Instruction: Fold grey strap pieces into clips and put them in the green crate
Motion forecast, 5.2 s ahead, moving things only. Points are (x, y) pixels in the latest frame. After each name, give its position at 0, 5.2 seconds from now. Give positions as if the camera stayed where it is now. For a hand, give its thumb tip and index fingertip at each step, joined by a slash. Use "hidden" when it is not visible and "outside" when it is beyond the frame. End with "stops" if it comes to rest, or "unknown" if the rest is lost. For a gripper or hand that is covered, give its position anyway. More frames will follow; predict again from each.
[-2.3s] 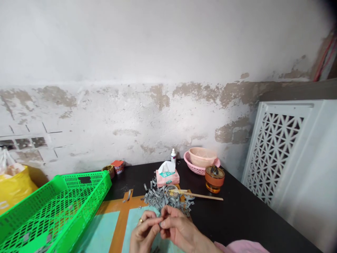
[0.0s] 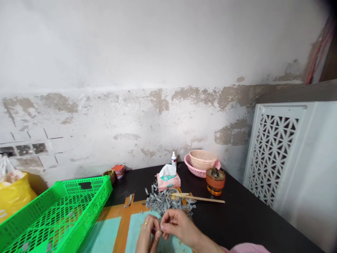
left hand: (163, 228)/(161, 237) outside/(144, 247)
right hand: (160, 228)/(163, 229) (178, 239)/(175, 232)

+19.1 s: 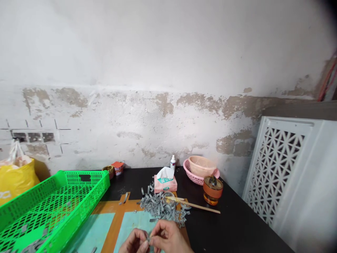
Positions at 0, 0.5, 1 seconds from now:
right hand: (146, 244)/(152, 239) (152, 230)/(153, 231) (156, 225)/(152, 229)

